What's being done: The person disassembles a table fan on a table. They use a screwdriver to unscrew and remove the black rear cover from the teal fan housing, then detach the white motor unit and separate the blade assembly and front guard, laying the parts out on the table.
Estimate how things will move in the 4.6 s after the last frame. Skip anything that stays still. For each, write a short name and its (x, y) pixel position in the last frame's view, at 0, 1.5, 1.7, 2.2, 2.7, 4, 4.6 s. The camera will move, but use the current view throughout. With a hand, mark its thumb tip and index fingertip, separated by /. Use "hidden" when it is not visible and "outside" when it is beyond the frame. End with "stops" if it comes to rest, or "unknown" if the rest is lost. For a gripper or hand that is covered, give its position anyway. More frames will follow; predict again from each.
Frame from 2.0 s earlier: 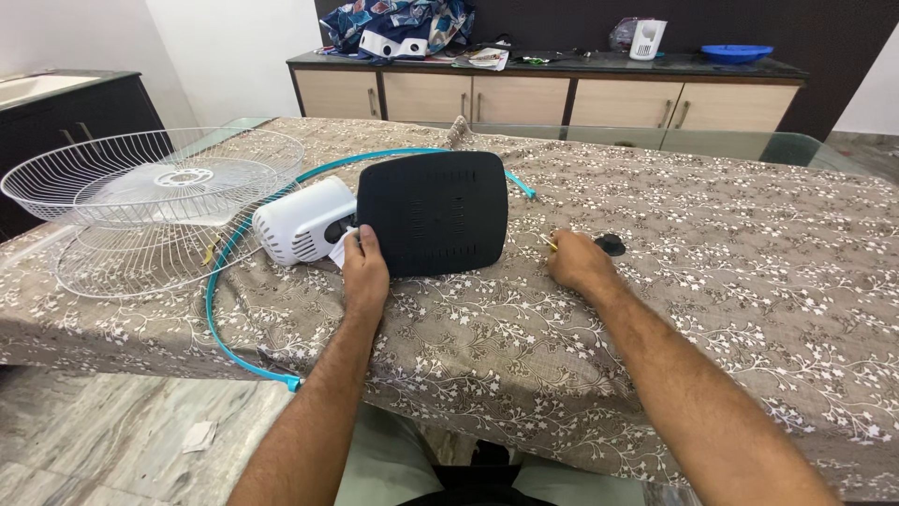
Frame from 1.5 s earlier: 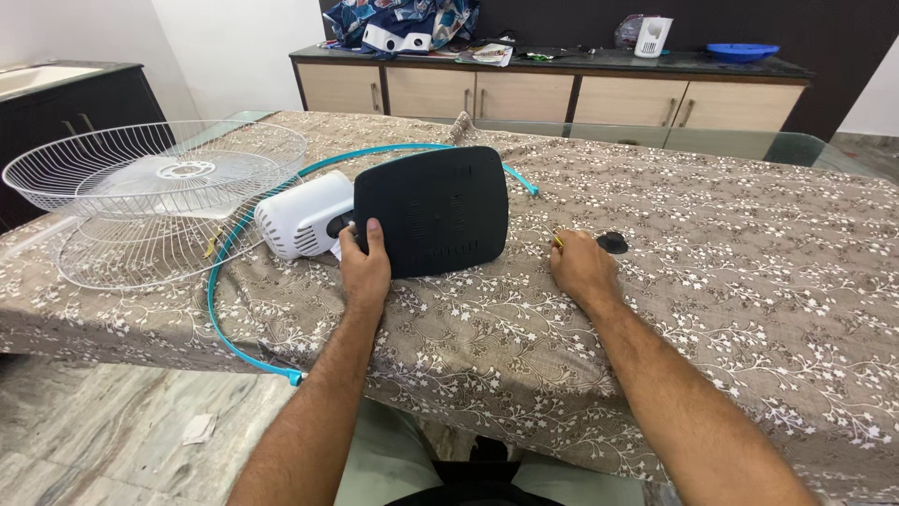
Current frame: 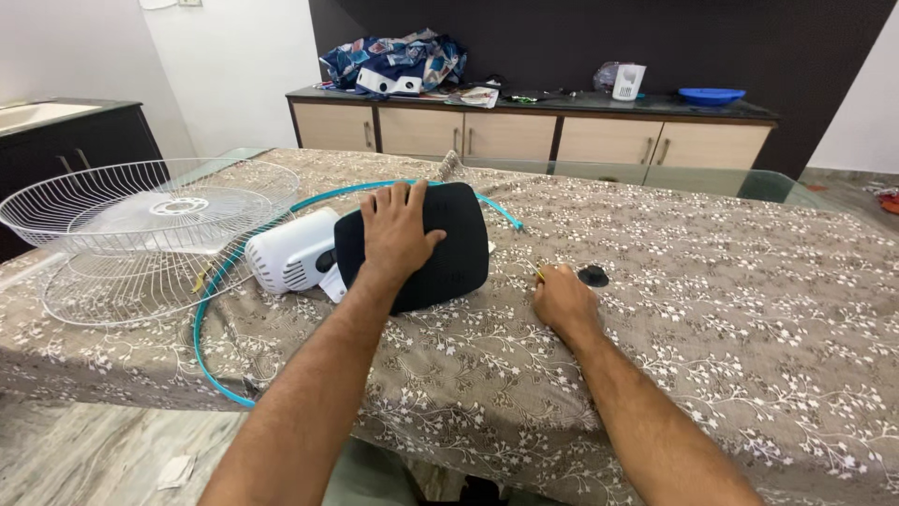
table fan body with black base and white motor: (382, 249) (387, 267) stops
yellow-handled screwdriver: (541, 274) (543, 253) (538, 223) (502, 212) (490, 207) (468, 206) (553, 259)
left hand: (443, 235)/(422, 178) (451, 255)/(437, 193) (452, 252)/(438, 195) (450, 251)/(451, 192) stops
right hand: (540, 284)/(541, 281) (520, 253)/(521, 247) (509, 224)/(508, 220) (479, 215)/(481, 213) (472, 207)/(482, 206) (471, 213)/(477, 205) (553, 279)/(553, 281)

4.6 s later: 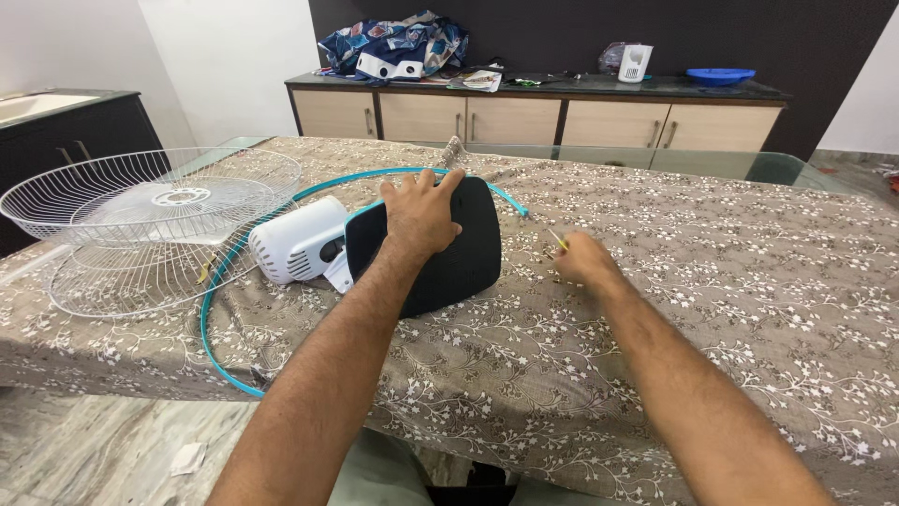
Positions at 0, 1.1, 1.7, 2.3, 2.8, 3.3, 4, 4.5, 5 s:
yellow-handled screwdriver: (560, 242) (535, 240) (571, 253) (563, 250) (549, 252) (554, 239) (521, 263) (518, 273) (516, 266)
right hand: (560, 262)/(560, 264) (514, 247)/(511, 253) (556, 270)/(554, 268) (555, 262)/(550, 259) (549, 260)/(547, 262) (535, 243)/(536, 247) (501, 266)/(503, 267) stops

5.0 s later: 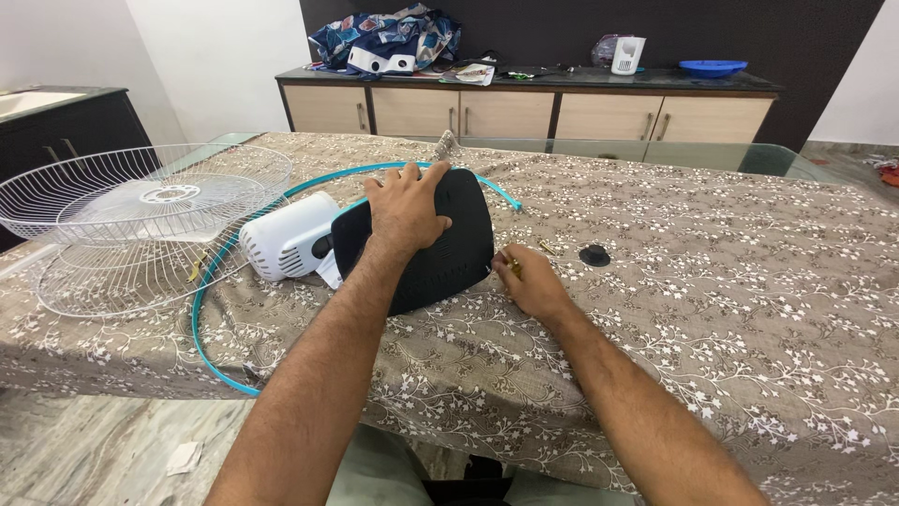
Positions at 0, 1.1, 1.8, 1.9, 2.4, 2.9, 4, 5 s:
yellow-handled screwdriver: (511, 261) (521, 261) (495, 188) (489, 183) (470, 180) (474, 187) stops
right hand: (497, 266)/(499, 269) (495, 260)/(504, 259) (473, 188)/(482, 192) (470, 184)/(480, 188) (466, 183)/(477, 180) stops

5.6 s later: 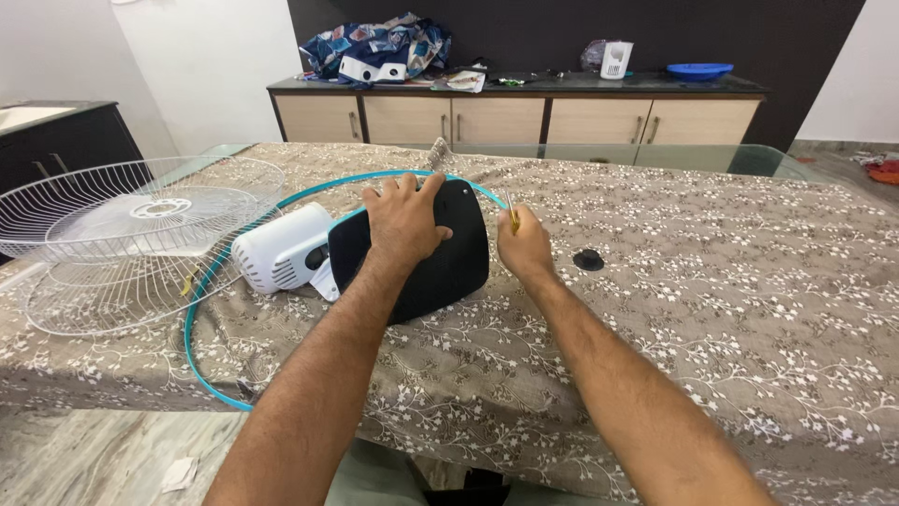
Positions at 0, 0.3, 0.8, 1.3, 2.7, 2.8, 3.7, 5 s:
yellow-handled screwdriver: (513, 216) (506, 228) (500, 202) (498, 202) (489, 192) stops
right hand: (505, 210)/(503, 223) (499, 229)/(498, 226) (497, 205)/(499, 194) (499, 208)/(499, 196) (481, 196)/(498, 192) (482, 193)/(502, 204) (479, 197)/(506, 186) (482, 197)/(494, 191)

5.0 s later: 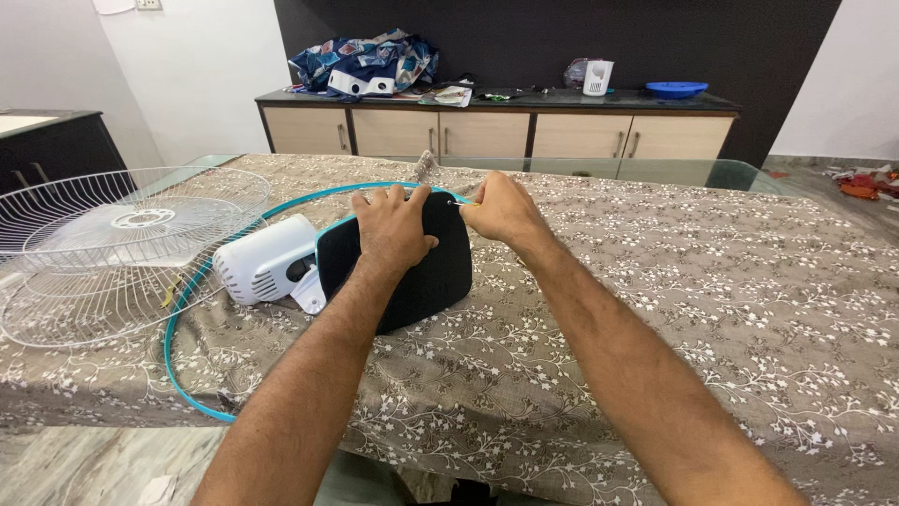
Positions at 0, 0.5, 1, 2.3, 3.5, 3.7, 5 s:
yellow-handled screwdriver: (475, 204) (466, 208) (468, 203) (461, 207) (539, 274) (557, 263) (534, 278)
left hand: (435, 247)/(424, 190) (434, 247)/(423, 189) (437, 244)/(423, 189) (433, 242)/(424, 192) (374, 256)/(317, 228) (370, 264)/(319, 243) (385, 285)/(352, 258)
right hand: (469, 213)/(481, 207) (460, 210)/(476, 202) (468, 207)/(475, 227) (466, 213)/(475, 213) (535, 289)/(539, 286) (546, 274)/(548, 276) (525, 286)/(530, 276)

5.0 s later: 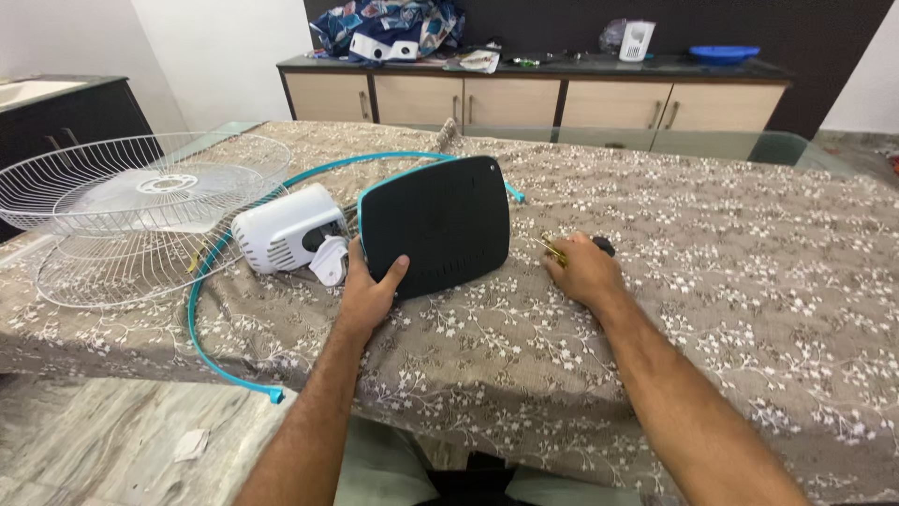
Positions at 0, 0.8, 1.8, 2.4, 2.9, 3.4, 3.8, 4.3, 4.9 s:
yellow-handled screwdriver: (558, 254) (591, 244) (521, 208) (389, 203) (374, 206) (390, 203) (376, 201) (373, 203) (378, 212)
right hand: (548, 263)/(553, 253) (574, 242)/(571, 255) (497, 211)/(499, 206) (374, 206)/(381, 202) (372, 209)/(384, 203) (379, 201)/(388, 212) (372, 203)/(389, 208) (377, 205)/(388, 202) (375, 212)/(390, 211)

